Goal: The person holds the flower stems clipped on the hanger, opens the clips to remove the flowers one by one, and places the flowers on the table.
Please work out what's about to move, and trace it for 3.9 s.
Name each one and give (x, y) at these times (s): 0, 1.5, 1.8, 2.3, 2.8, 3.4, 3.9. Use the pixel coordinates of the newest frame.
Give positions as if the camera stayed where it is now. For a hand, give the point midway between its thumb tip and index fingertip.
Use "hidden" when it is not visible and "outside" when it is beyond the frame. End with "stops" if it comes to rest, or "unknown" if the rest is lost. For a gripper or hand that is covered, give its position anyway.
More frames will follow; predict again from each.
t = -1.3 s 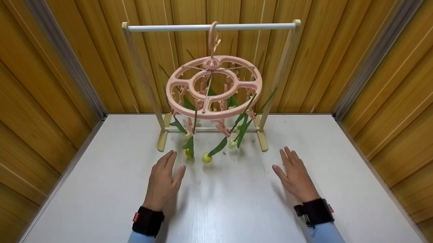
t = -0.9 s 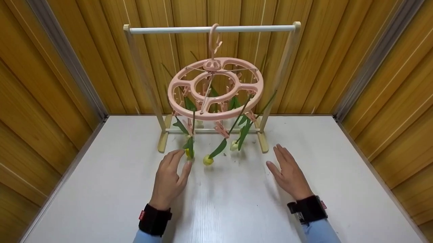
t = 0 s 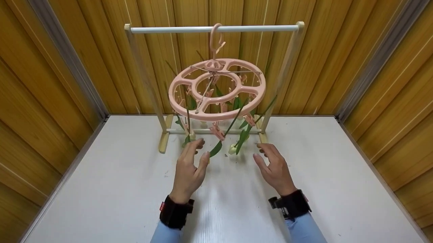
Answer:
left hand: (210, 148) (218, 136) stops
right hand: (258, 152) (228, 157) (226, 158) (230, 156) stops

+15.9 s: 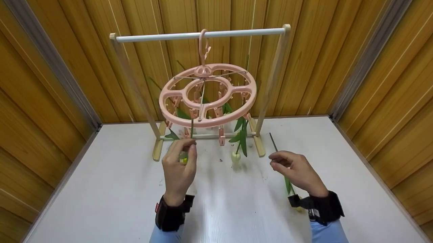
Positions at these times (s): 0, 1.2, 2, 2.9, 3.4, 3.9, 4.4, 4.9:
bright yellow tulip: (189, 145) (187, 145) (195, 150) (214, 147) (215, 148) (219, 152) (222, 154) (221, 155)
left hand: (199, 145) (181, 134) (192, 136) (216, 146) (219, 147) (216, 147) stops
right hand: (273, 164) (237, 161) (228, 161) (224, 165) stops

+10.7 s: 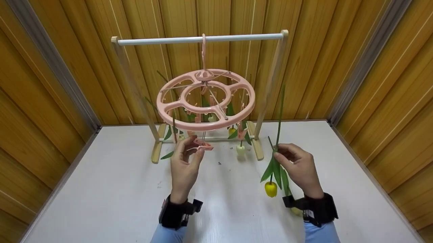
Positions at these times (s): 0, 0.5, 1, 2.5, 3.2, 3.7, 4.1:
bright yellow tulip: (277, 148) (281, 155) (283, 155) (277, 171) (275, 175) (274, 178) (273, 179)
left hand: (203, 144) (202, 143) (200, 143) (210, 151) (212, 154) stops
right hand: (278, 153) (283, 159) (286, 160) (281, 174) (280, 179) (280, 182) (279, 183)

